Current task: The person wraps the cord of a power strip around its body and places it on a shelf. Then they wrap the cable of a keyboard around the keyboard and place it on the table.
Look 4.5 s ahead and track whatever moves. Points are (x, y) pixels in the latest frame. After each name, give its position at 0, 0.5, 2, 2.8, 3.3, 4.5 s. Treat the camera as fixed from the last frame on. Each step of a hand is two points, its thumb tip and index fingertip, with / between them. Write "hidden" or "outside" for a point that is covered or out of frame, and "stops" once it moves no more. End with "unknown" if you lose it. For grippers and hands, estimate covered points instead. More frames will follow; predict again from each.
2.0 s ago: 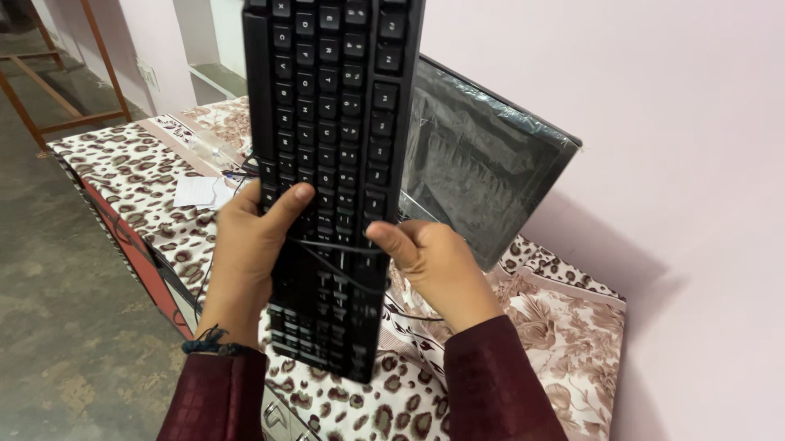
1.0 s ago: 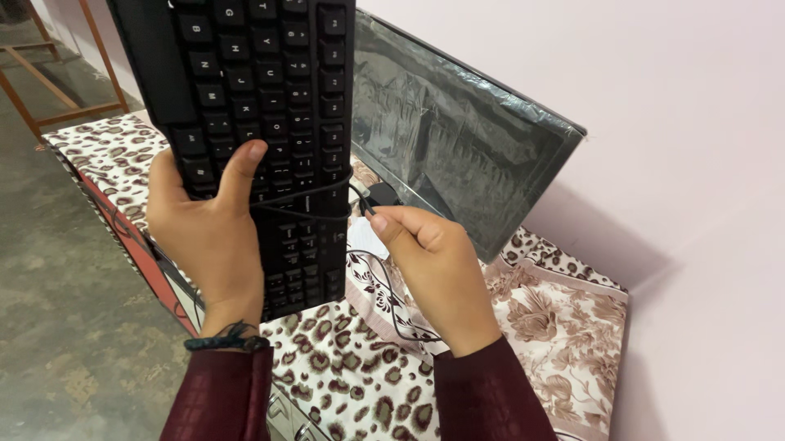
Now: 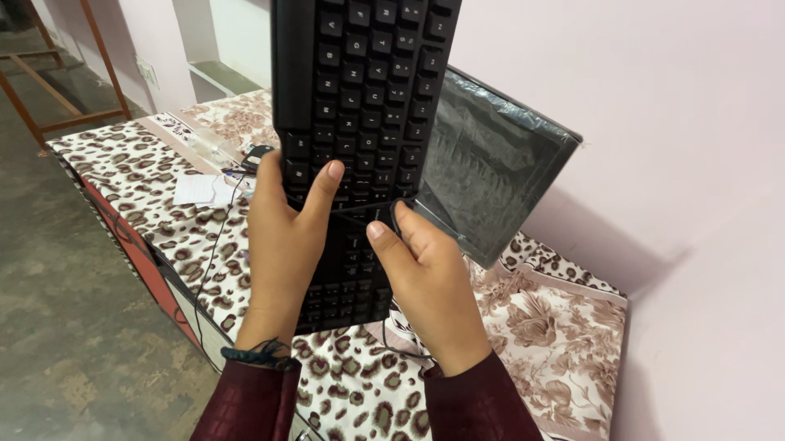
black wired keyboard: (356, 147) (374, 151) (436, 203) (333, 127) (404, 130) (497, 197)
left hand: (335, 163)/(312, 154) (292, 155)/(346, 143) (344, 210)/(354, 197) (287, 168)/(265, 161) (375, 175)/(328, 155) (389, 199)/(395, 176)
right hand: (377, 224)/(393, 199) (376, 207)/(382, 202) (399, 301)/(391, 223) (440, 238)/(417, 247) (414, 229)/(393, 216) (451, 217)/(452, 216)

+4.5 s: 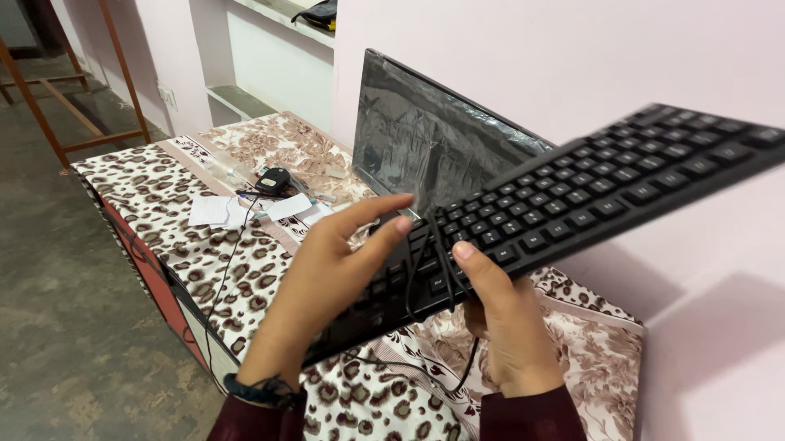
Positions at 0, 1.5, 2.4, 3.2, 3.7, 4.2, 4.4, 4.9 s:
black wired keyboard: (509, 227) (364, 164) (390, 173) (508, 233) (507, 222) (425, 230) (425, 225) (395, 200)
left hand: (405, 228)/(410, 205) (351, 204)/(303, 181) (383, 205)/(324, 190) (451, 271)/(473, 213) (429, 289)/(461, 232) (387, 275)/(360, 201) (385, 274)/(391, 233) (359, 247)/(340, 199)
right hand: (465, 246)/(464, 243) (432, 259)/(421, 260) (407, 253)/(397, 243) (463, 254)/(445, 244) (451, 251)/(451, 220) (422, 294)/(402, 263) (427, 280)/(411, 253) (419, 263)/(424, 284)

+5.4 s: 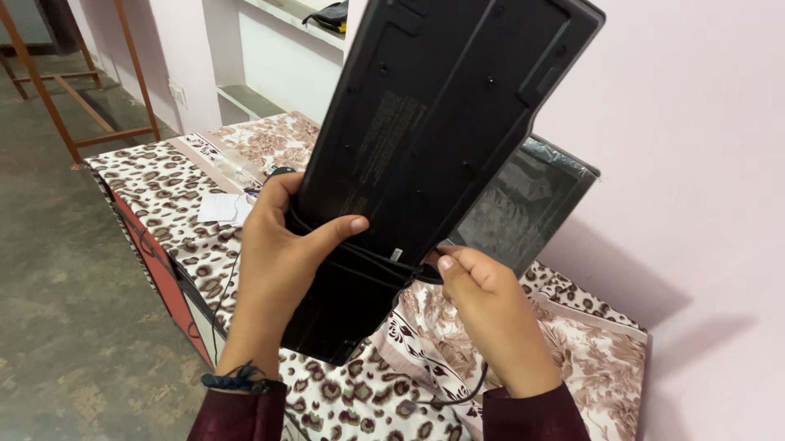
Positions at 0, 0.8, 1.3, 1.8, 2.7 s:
black wired keyboard: (392, 190) (379, 168) (461, 214) (519, 267) (410, 245)
left hand: (362, 219)/(326, 187) (363, 202)/(316, 182) (422, 234)/(402, 191) (458, 280)/(490, 257) (378, 260)/(380, 238)
right hand: (446, 259)/(424, 261) (431, 260)/(422, 239) (416, 259)/(410, 279) (470, 256)/(441, 274) (421, 289)/(404, 270)

